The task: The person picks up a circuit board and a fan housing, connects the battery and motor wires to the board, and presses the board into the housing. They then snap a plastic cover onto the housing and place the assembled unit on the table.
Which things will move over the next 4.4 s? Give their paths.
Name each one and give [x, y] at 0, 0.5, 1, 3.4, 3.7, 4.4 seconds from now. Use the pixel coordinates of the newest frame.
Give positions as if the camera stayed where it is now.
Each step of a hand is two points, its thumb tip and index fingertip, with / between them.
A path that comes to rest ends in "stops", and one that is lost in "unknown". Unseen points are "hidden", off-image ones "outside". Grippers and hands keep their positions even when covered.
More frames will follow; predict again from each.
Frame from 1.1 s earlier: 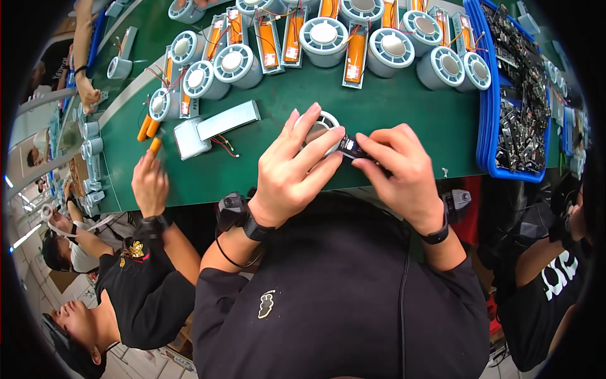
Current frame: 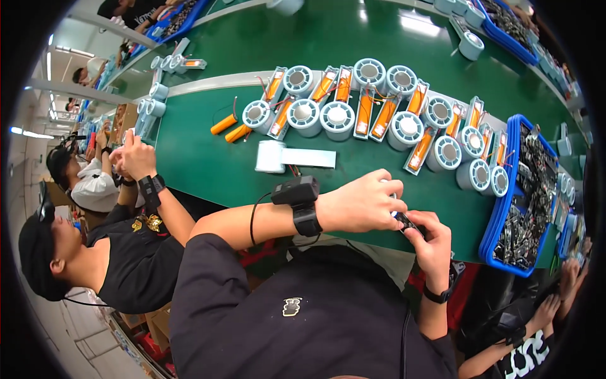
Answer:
light blue fan housing with black board installed: [399, 219] [325, 34] [330, 33] hidden hidden hidden
light blue fan housing with orange battery: [184, 63] [184, 63] [208, 59] [401, 183] stops
left hand: [386, 223]/[390, 223] [325, 32]/[332, 27] [206, 61]/[214, 53] unknown
right hand: [406, 230]/[408, 213] [430, 220]/[424, 211] [424, 223]/[420, 217] [392, 320]/[395, 332] [434, 298]/[432, 311] [439, 307]/[442, 298]

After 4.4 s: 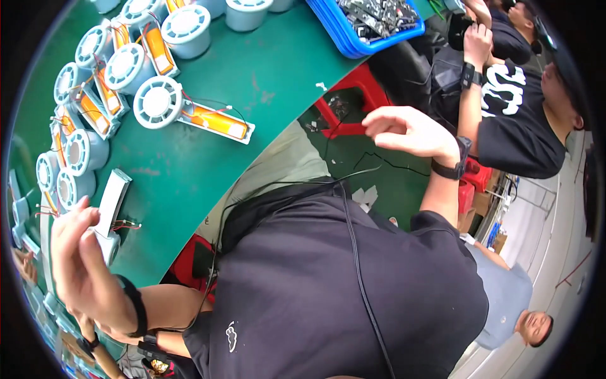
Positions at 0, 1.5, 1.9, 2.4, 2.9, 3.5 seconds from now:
small black circuit board: hidden [247, 173] [185, 147] [191, 134] [192, 136] [184, 153]
left hand: [90, 218]/[89, 201] [248, 174]/[223, 151] [196, 154]/[176, 126] [198, 141]/[186, 117] [200, 143]/[194, 122] [193, 157]/[181, 132]
right hand: [379, 142]/[371, 132] [258, 183]/[235, 150] [216, 131]/[198, 119] [200, 118]/[189, 116] [201, 123]/[200, 117] [231, 127]/[243, 108]

